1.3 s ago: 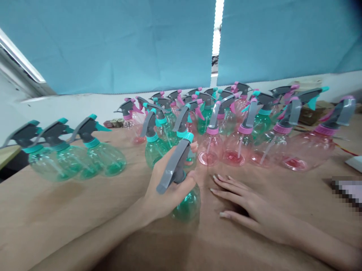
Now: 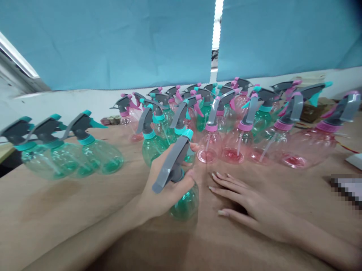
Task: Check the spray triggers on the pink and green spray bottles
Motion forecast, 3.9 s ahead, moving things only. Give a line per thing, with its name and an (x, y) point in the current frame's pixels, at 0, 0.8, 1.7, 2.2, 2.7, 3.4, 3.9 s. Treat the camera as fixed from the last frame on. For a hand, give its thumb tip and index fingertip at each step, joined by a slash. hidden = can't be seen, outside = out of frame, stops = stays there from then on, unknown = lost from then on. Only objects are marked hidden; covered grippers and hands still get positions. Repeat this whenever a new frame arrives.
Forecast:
left hand: (195, 170)/(200, 151) (186, 175)/(190, 168) (194, 170)/(201, 145) unknown

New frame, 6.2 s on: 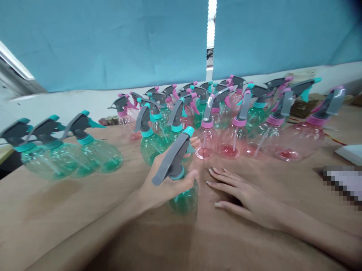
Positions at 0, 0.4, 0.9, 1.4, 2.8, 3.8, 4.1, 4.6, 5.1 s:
green spray bottle with grey trigger head: hidden (177, 181) (153, 190) (110, 170) (124, 149) (122, 148) (122, 144) stops
green spray bottle with grey trigger head: (149, 139) (149, 139) (149, 139) (149, 139) (154, 159) (153, 159) (154, 160) (158, 184) (160, 187)
right hand: (220, 206)/(206, 181) (219, 221)/(205, 181) (164, 224)/(161, 178) (151, 161)/(156, 152) (140, 164)/(157, 149) (138, 167)/(156, 150) (138, 169)/(157, 151) (136, 207)/(162, 178) (139, 210)/(163, 183)

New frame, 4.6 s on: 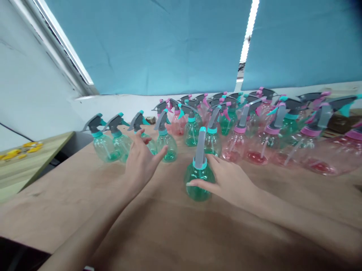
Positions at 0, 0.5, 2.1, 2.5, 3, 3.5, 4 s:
green spray bottle with grey trigger head: (200, 170) (202, 172) (235, 172) (235, 171) stops
left hand: (166, 148)/(147, 131) (168, 147)/(153, 133) (238, 162)/(237, 161) (239, 163)/(240, 162) (242, 163)/(245, 157) (242, 162)/(251, 150) (242, 162)/(246, 155)
right hand: (189, 182)/(200, 167) (192, 183)/(202, 171) (254, 199)/(244, 172) (255, 199)/(245, 172) (257, 195)/(246, 173) stops

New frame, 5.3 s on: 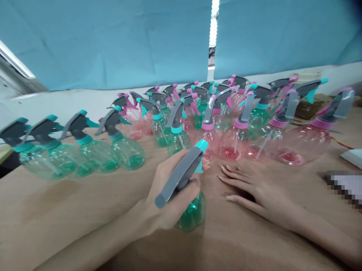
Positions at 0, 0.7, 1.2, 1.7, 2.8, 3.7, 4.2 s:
left hand: (198, 188)/(212, 174) (203, 185)/(217, 151) (203, 189)/(219, 154) (202, 188)/(217, 150) (199, 186)/(215, 165) (197, 177)/(210, 160) (198, 179)/(211, 159)

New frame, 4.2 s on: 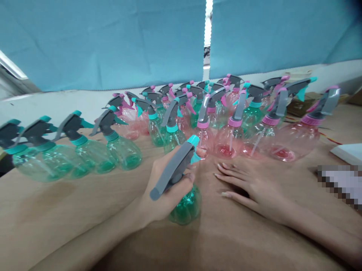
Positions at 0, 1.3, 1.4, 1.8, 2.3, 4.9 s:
left hand: (192, 176)/(205, 157) (196, 174)/(198, 168) (195, 174)/(195, 174) (191, 175)/(196, 171) unknown

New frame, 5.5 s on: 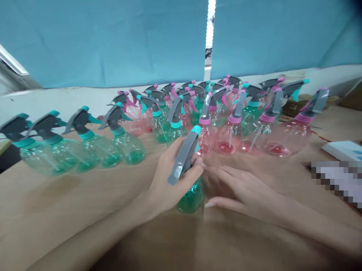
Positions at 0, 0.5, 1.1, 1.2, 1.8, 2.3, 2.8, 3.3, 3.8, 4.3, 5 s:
green spray bottle with grey trigger head: (188, 177) (176, 183) (149, 168) (150, 160) (150, 142) (151, 139) stops
green spray bottle with grey trigger head: (177, 130) (177, 130) (177, 130) (177, 130) (177, 130) (177, 130) (177, 130) (177, 130) (177, 133) (179, 141) (195, 186)
left hand: (200, 160)/(199, 156) (194, 166)/(189, 146) (129, 191)/(124, 166) (127, 188)/(124, 171) (138, 187)/(139, 184) (138, 187)/(140, 183) (139, 186)/(141, 182) (142, 190)/(145, 183) (151, 207)/(155, 196) (160, 176)/(157, 167) (213, 171)/(204, 146)
right hand: (208, 203)/(200, 172) (175, 209)/(182, 182) (147, 183)/(155, 163) (147, 174)/(157, 155) (149, 153)/(160, 143) (153, 149)/(158, 140) (163, 147)/(161, 140) (174, 142)/(183, 125) (167, 141)/(181, 132) (171, 153)/(184, 138) (181, 218)/(196, 183)

